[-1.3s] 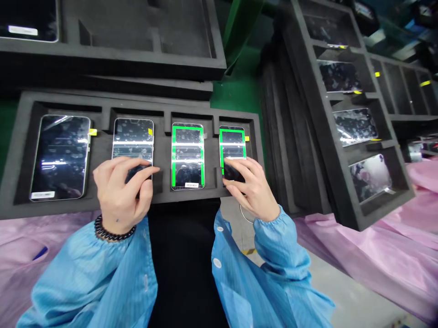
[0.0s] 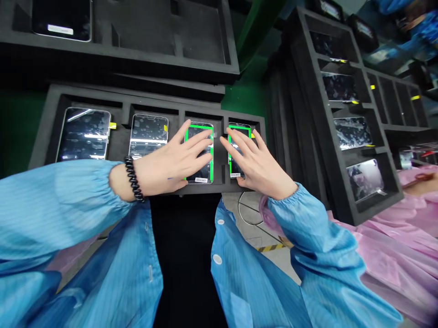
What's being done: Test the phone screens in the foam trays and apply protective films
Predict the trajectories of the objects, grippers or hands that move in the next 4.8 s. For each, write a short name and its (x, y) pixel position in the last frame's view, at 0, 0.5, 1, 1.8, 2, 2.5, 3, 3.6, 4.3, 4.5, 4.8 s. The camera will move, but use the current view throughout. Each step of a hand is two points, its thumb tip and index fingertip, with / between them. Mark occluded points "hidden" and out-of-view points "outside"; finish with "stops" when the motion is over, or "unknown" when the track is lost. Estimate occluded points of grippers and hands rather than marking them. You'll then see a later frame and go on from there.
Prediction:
left hand: (184, 176)/(209, 163) (187, 176)/(208, 160) (191, 167)/(215, 148) (201, 194)/(211, 178) (195, 193)/(204, 179) (190, 192)/(186, 180) (179, 192)/(186, 174) (164, 185)/(172, 158) (165, 182)/(171, 157) stops
right hand: (239, 174)/(220, 140) (233, 168)/(228, 158) (240, 171)/(233, 168) (241, 181)/(232, 173) (244, 182)/(236, 175) (250, 181)/(242, 175) (244, 183)/(237, 177) (237, 183)/(231, 177) (259, 180)/(252, 176) (257, 176)/(253, 165) (255, 173)/(249, 163)

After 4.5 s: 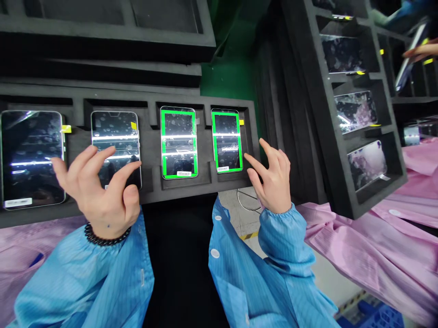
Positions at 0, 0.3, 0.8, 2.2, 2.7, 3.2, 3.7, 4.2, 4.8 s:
left hand: (135, 189)/(140, 161) (135, 188)/(140, 160) (136, 188)/(140, 160) (137, 184)/(138, 163) (138, 179)/(140, 163) stops
right hand: (248, 170)/(242, 158) (245, 168)/(238, 156) (230, 177)/(221, 167) (254, 165)/(244, 155) unknown

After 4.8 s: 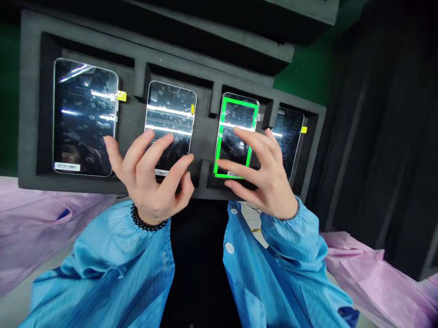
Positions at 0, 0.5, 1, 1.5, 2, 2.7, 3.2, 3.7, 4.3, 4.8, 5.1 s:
right hand: (225, 181)/(216, 162) (241, 187)/(227, 174) (283, 168)/(264, 154) (231, 105)/(224, 96) (239, 131)/(230, 125) (252, 187)/(241, 177) (272, 119)/(261, 106) (256, 132)/(245, 125) (259, 114)/(250, 106) (232, 121)/(226, 108) (236, 131)/(230, 116)

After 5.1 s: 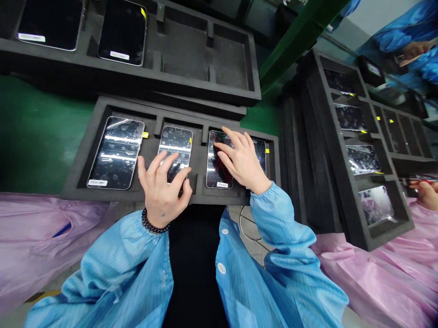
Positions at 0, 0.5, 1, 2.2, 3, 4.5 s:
right hand: (219, 152)/(215, 144) (219, 143)/(214, 136) (222, 147)/(220, 132) (215, 147)/(212, 139) (236, 146)/(233, 138) (215, 147)/(212, 140)

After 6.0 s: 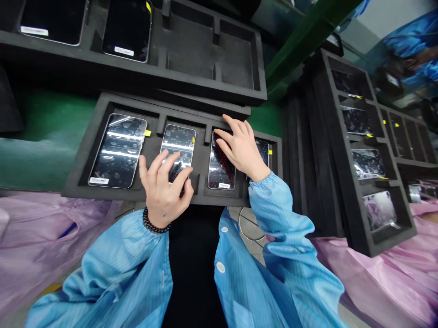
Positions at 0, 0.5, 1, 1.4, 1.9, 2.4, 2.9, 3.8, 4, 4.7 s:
right hand: (218, 140)/(214, 133) (217, 141)/(214, 132) (216, 142)/(214, 136) (217, 141)/(214, 135) (218, 144)/(214, 138) (229, 173)/(225, 168) (237, 147)/(234, 137) (219, 192)/(212, 185) (219, 190)/(211, 183) (216, 198)/(208, 192)

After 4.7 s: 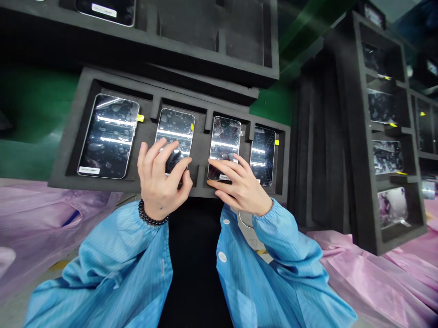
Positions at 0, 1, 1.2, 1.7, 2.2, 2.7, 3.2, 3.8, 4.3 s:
right hand: (216, 191)/(208, 184) (221, 178)/(215, 169) (217, 188)/(210, 179) (224, 185)/(214, 175) (218, 186)/(211, 178) (223, 175)/(217, 165) (235, 150)/(230, 143) (242, 132)/(240, 125) (232, 165)/(224, 159)

